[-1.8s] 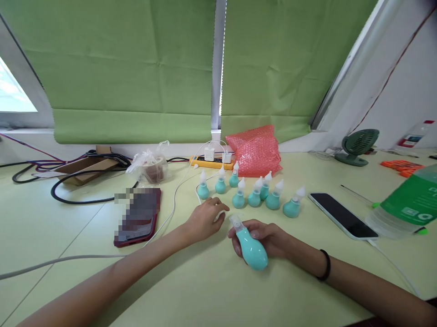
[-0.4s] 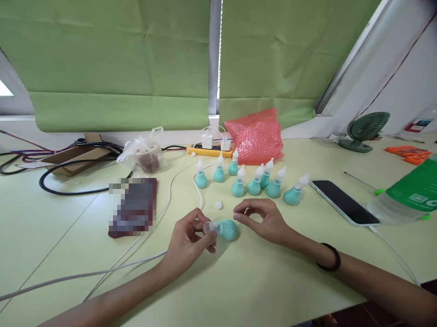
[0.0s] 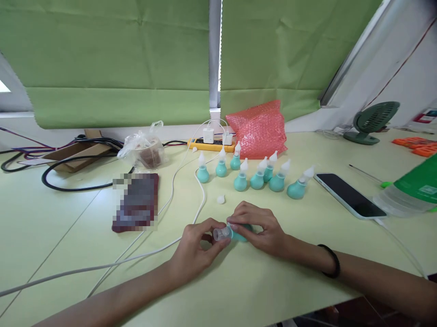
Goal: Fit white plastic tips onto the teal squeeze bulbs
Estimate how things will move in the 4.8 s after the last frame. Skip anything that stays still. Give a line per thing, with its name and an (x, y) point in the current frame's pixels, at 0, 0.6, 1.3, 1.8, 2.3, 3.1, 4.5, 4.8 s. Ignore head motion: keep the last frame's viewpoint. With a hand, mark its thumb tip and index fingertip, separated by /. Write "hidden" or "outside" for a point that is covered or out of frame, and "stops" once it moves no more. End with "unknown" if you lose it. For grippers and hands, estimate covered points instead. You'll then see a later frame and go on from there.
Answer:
teal squeeze bulb with clear neck: (235, 234) (228, 233) (228, 232) (228, 232) (226, 232) (234, 226) (240, 234) (238, 238)
left hand: (228, 238)/(226, 233) (228, 238)/(225, 229) (228, 237)/(224, 229) (228, 237)/(225, 229) (226, 237)/(223, 229) (223, 232)/(220, 222) (229, 237)/(226, 234) (230, 241)/(223, 239)
right hand: (234, 228)/(227, 224) (235, 233)/(227, 227) (237, 237)/(226, 227) (236, 238)/(225, 230) (236, 237)/(225, 230) (233, 241)/(227, 214) (235, 243)/(231, 228) (236, 237)/(230, 229)

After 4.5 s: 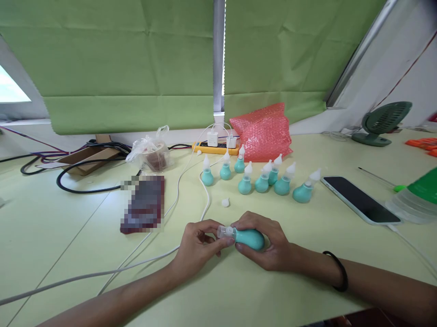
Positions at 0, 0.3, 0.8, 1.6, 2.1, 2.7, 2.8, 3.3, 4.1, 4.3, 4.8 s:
teal squeeze bulb with clear neck: (246, 238) (243, 242) (244, 248) (241, 248) (242, 247) (239, 246) (239, 246) (240, 242) (238, 241) stops
small white valve plug: (229, 230) (233, 235) (235, 242) (235, 241) (236, 239) (236, 240) (236, 240) hidden hidden hidden hidden
left hand: (234, 240)/(231, 237) (235, 244)/(229, 242) (237, 252)/(230, 248) (234, 247)/(226, 250) (233, 248)/(226, 252) (233, 248)/(227, 251) stops
right hand: (241, 247)/(236, 231) (241, 241)/(235, 233) (240, 243)/(236, 243) (244, 243)/(242, 247) (242, 240)/(240, 242) (243, 248)/(242, 247) (243, 250)/(242, 252) (250, 254)/(241, 254) (247, 252)/(242, 258) (247, 254)/(240, 254) (247, 255)/(240, 255)

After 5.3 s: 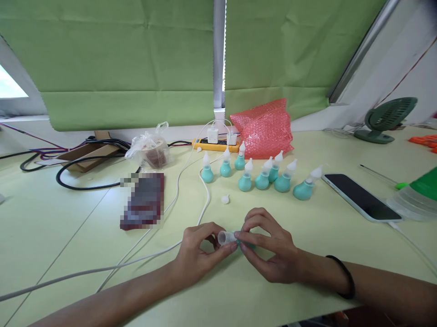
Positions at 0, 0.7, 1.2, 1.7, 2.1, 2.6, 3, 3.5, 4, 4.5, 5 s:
teal squeeze bulb with clear neck: (236, 238) (240, 238) (246, 234) (249, 239) (250, 240) (250, 240) (252, 241) (247, 241) (249, 236) (248, 236) (243, 233)
left hand: (234, 244)/(229, 245) (234, 244)/(229, 242) (229, 235)/(228, 227) (233, 241)/(232, 231) (232, 245)/(233, 229) (232, 242)/(233, 230) (232, 248)/(234, 233) (231, 238)/(231, 228) (228, 241)/(227, 227) (229, 233)/(229, 228) (228, 234)/(227, 233)
right hand: (246, 243)/(236, 238) (245, 245)/(232, 242) (240, 241)/(234, 223) (242, 242)/(234, 229) (242, 243)/(234, 230) (244, 246)/(236, 234) (242, 244)/(238, 230) (237, 240)/(234, 242) (238, 243)/(235, 230) (240, 240)/(234, 226) (239, 242)/(231, 225)

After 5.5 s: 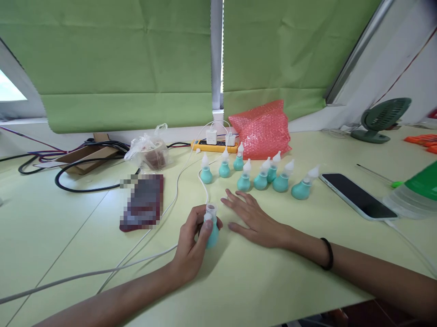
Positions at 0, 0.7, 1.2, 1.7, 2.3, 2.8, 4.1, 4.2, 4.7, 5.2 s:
teal squeeze bulb with clear neck: (212, 232) (210, 231) (214, 233) (214, 235) (215, 240) (216, 247) hidden hidden (260, 150) (252, 164)
white pointed plastic tip: (229, 203) (237, 207) (238, 220) (236, 222) (235, 227) (235, 232) (316, 129) (323, 93) (264, 133) (255, 149)
left hand: (209, 220)/(214, 214) (226, 227)/(226, 226) (228, 229)/(230, 234) (229, 234)/(233, 231) (230, 236)/(233, 236) (229, 243)/(232, 236) (230, 240)/(233, 219) (229, 240)/(233, 222) (229, 249)/(236, 231) (228, 250)/(237, 234)
right hand: (230, 225)/(221, 200) (239, 214)/(233, 205) (241, 221)/(239, 215) (238, 224)/(237, 217) (238, 229)/(240, 228) (239, 238)/(247, 235) (316, 122)/(313, 135) (319, 89)/(316, 97) (263, 128)/(266, 129) (261, 136)/(259, 138)

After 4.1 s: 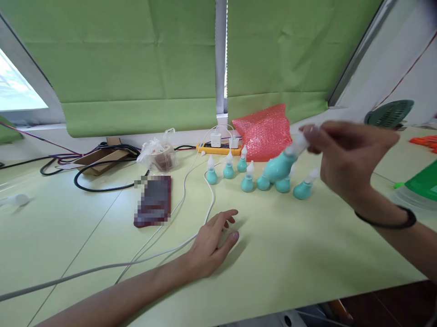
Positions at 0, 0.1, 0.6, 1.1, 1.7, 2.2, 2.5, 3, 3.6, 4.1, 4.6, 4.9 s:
teal squeeze bulb with clear neck: (280, 166) (290, 142) (263, 152) (255, 165) stops
white pointed plastic tip: (301, 139) (310, 110) (266, 137) (258, 151) stops
teal squeeze bulb: (247, 183) (247, 183) (247, 183) (247, 183) (236, 198) (224, 231) (221, 228) (218, 226) (221, 236) (227, 237) (230, 242) (226, 248)
white pointed plastic tip: (251, 168) (251, 168) (251, 168) (251, 168) (246, 189) (241, 211) (240, 210) (238, 207) stops
clear plastic connector: (249, 174) (249, 174) (249, 174) (249, 174) (243, 192) (235, 218) (234, 217) (232, 214) (230, 220) (241, 227) (242, 232) (245, 221)
left hand: (236, 233)/(239, 215) (235, 234)/(239, 218) (235, 242)/(241, 227) (234, 243)/(242, 229) (229, 233)/(228, 209) (232, 231)/(231, 222) (231, 227)/(230, 222) (228, 227)/(229, 220) (233, 236)/(226, 228) (235, 237)/(232, 234) (237, 246)/(241, 246) (240, 254)/(245, 237)
right hand: (310, 129)/(308, 140) (313, 101)/(310, 107) (266, 132)/(268, 132) (264, 139)/(262, 141) (247, 192)/(239, 192) (239, 198)/(237, 214) (237, 197)/(237, 215) (235, 206)/(233, 208) (237, 228)/(234, 231) (234, 231)/(240, 229) (235, 220)/(250, 239) (242, 205)/(252, 223)

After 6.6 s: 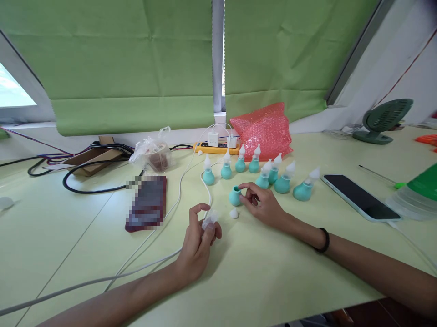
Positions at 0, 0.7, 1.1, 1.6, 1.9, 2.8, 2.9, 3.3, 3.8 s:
clear plastic connector: (210, 220) (225, 230) (228, 226) (222, 226) (224, 227) (223, 227) (223, 226) (224, 230) (227, 235)
left hand: (210, 220)/(210, 214) (223, 218)/(225, 231) (229, 233)/(230, 223) (227, 230)/(228, 221) (227, 232)/(231, 223) (228, 231)/(229, 222) (227, 231)/(227, 222) (226, 232)/(229, 225) (229, 238)/(232, 230)
right hand: (242, 198)/(238, 192) (232, 237)/(227, 227) (235, 227)/(228, 224) (235, 229)/(229, 226) (232, 229)/(230, 223) (233, 227)/(229, 223) (234, 227)/(230, 220) (233, 229)/(230, 230) (236, 235)/(235, 236)

